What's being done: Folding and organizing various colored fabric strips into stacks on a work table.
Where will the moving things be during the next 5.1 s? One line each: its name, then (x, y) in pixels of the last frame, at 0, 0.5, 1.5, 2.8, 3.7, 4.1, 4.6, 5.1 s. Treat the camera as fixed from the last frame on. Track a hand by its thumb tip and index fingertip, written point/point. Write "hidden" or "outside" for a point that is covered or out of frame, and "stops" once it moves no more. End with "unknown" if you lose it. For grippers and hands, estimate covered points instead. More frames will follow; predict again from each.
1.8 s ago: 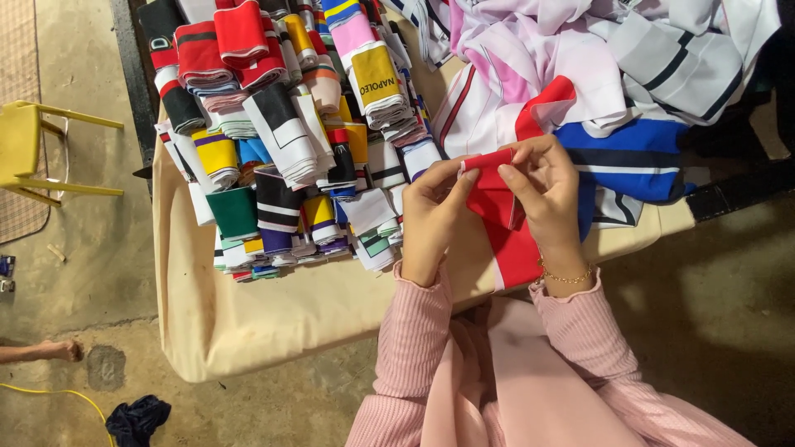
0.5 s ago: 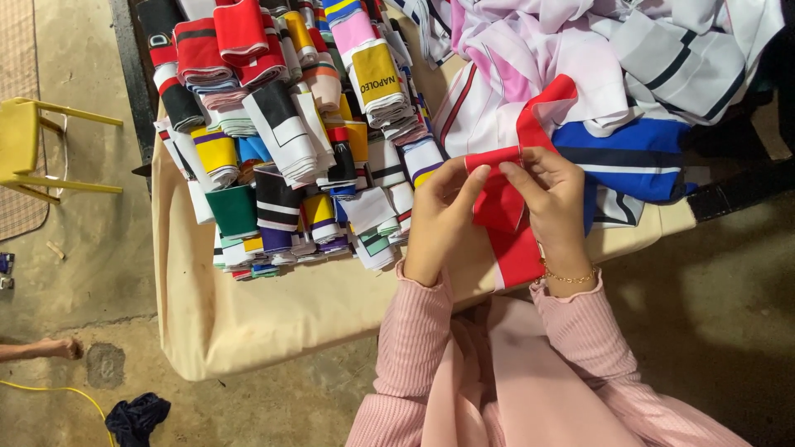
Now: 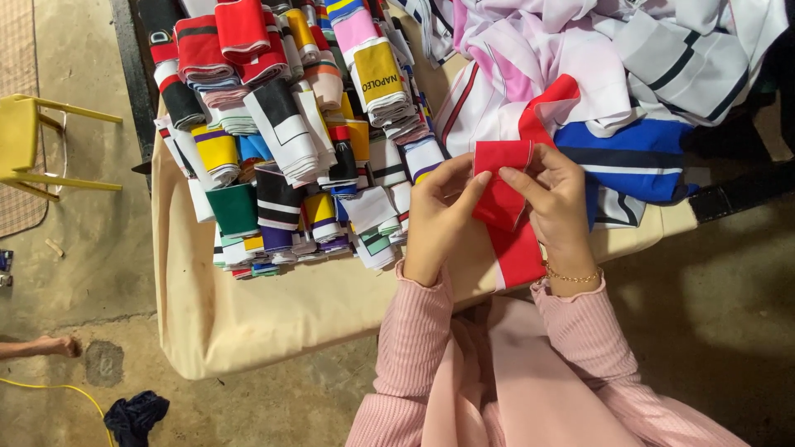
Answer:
left hand: (491, 171)/(485, 154) (483, 173)/(485, 158) (477, 169)/(488, 155) (466, 163)/(470, 162) (480, 174)/(480, 159) (477, 179)/(490, 164) (472, 171)/(481, 148) (473, 167)/(472, 159)
right hand: (501, 170)/(504, 153) (501, 170)/(508, 151) (504, 168)/(509, 138) (508, 175)/(497, 176) (504, 167)/(501, 144) (510, 169)/(510, 162) (511, 172)/(510, 163) (497, 174)/(496, 160)

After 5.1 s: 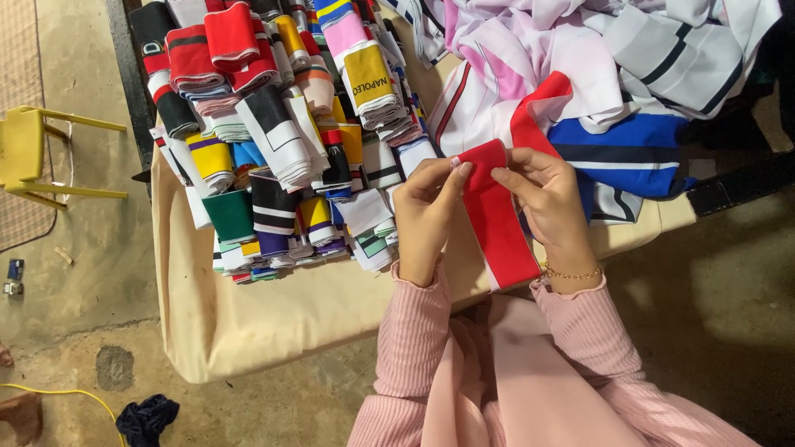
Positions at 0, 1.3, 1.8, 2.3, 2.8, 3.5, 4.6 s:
left hand: (467, 167)/(466, 158) (467, 168)/(469, 156) (477, 170)/(475, 159) (483, 173)/(482, 158) (469, 176)/(475, 159) (464, 168)/(475, 158) (510, 198)/(495, 162)
right hand: (492, 173)/(490, 159) (494, 176)/(490, 160) (489, 179)/(486, 164) (493, 171)/(493, 150) (501, 173)/(498, 151) (507, 173)/(508, 160) (520, 152)/(519, 136)

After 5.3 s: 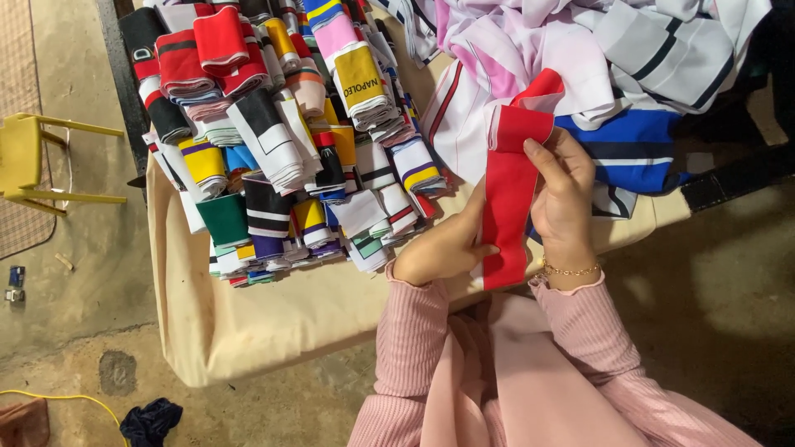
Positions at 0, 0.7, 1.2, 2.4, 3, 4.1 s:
red fabric strip with white edge: (511, 186) (507, 176) (496, 169) (474, 197) (478, 185) (480, 178)
left hand: (502, 254)/(499, 166) (480, 255)/(460, 189) (485, 191)/(453, 155) (447, 192)/(463, 163) (470, 176)/(466, 156) (459, 176)/(463, 162)
right hand: (529, 138)/(530, 123) (530, 136)/(532, 117) (506, 154)/(505, 136) (500, 175)/(488, 169) (481, 182)/(484, 150) (487, 177)/(485, 138)

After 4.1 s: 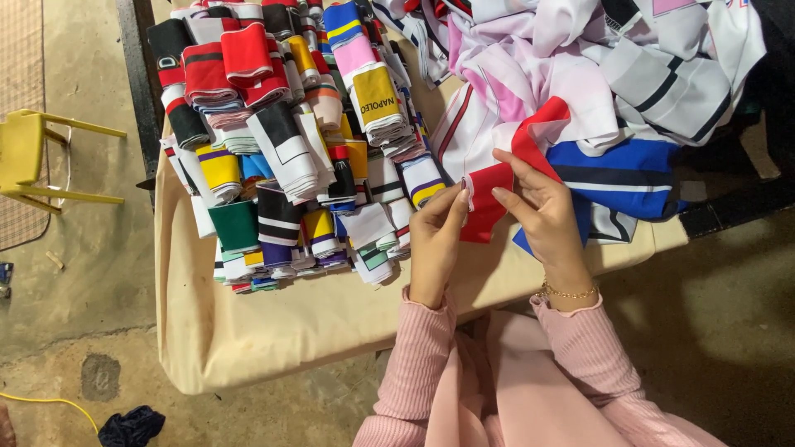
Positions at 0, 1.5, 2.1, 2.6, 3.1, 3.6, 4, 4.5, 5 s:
red fabric strip with white edge: (486, 196) (493, 191) (487, 203) (485, 193) (488, 202) (489, 200) (488, 199) (476, 191) (468, 182)
left hand: (466, 193)/(470, 180) (482, 194)/(477, 176) (454, 192)/(465, 175) (477, 197)/(469, 176) (463, 189)/(476, 175) (473, 191)/(474, 176) (474, 191)/(474, 176) (464, 194)/(456, 169) (462, 196)/(437, 168)
right hand: (493, 196)/(493, 159) (497, 188)/(498, 169) (519, 190)/(495, 190) (485, 205)/(494, 156) (486, 199)/(494, 188) (485, 198)/(490, 189) (482, 198)/(487, 190) (505, 187)/(486, 191) (483, 184)/(504, 125)

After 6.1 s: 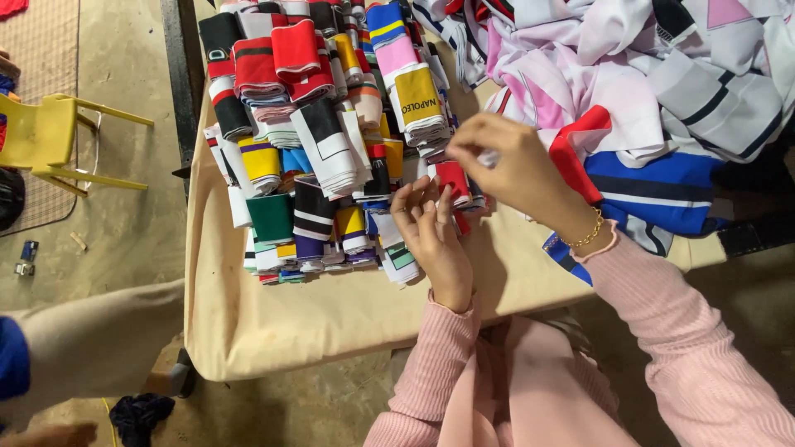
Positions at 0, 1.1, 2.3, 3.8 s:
loose red and pale pink fabric: (571, 140) (572, 189) (566, 173) (574, 153)
loose white fabric with red stripe: (506, 103) (501, 136) (522, 125) (533, 116)
loose pink and white fabric: (556, 84) (556, 84) (530, 53) (563, 81)
left hand: (430, 205)/(410, 188) (427, 202)/(411, 185) (454, 197)/(461, 196) (460, 193)/(468, 193)
right hand: (450, 151)/(445, 144) (504, 184)/(488, 140) (533, 90)/(505, 69) (565, 188)/(554, 167)

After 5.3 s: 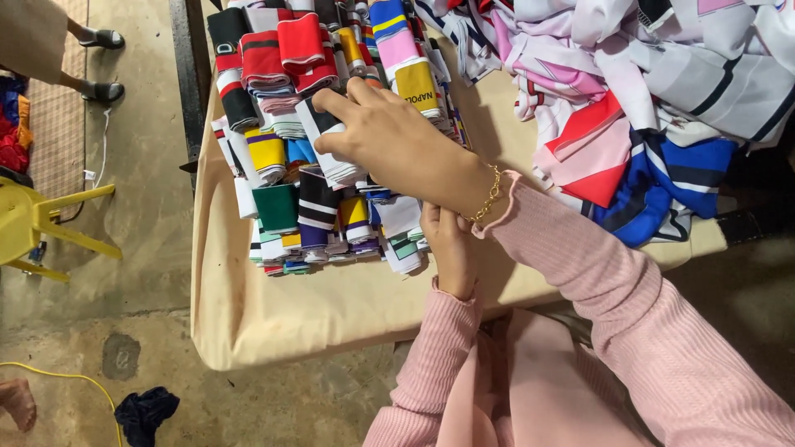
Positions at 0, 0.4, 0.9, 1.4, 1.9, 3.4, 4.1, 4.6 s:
black and white folded strip: (328, 143) (326, 136) (500, 112) (494, 159) (441, 175) (459, 179) (462, 189) (464, 196)
small white folded strip: hidden hidden (334, 129) (334, 129) (334, 129) (334, 129) (326, 130) (364, 120)
left hand: (454, 190)/(451, 206) (459, 196)/(457, 204) (423, 206)/(433, 203) (462, 176)/(477, 154) (442, 177)/(426, 160) (449, 183)/(448, 164) (448, 193)/(442, 204) (442, 185)/(447, 177)
right hand: (360, 139)/(341, 148) (328, 135)/(314, 129) (538, 100)/(510, 89) (493, 159)/(489, 171) (476, 159)/(467, 118) (461, 166)/(455, 160) (358, 128)/(331, 130) (374, 127)/(361, 106)

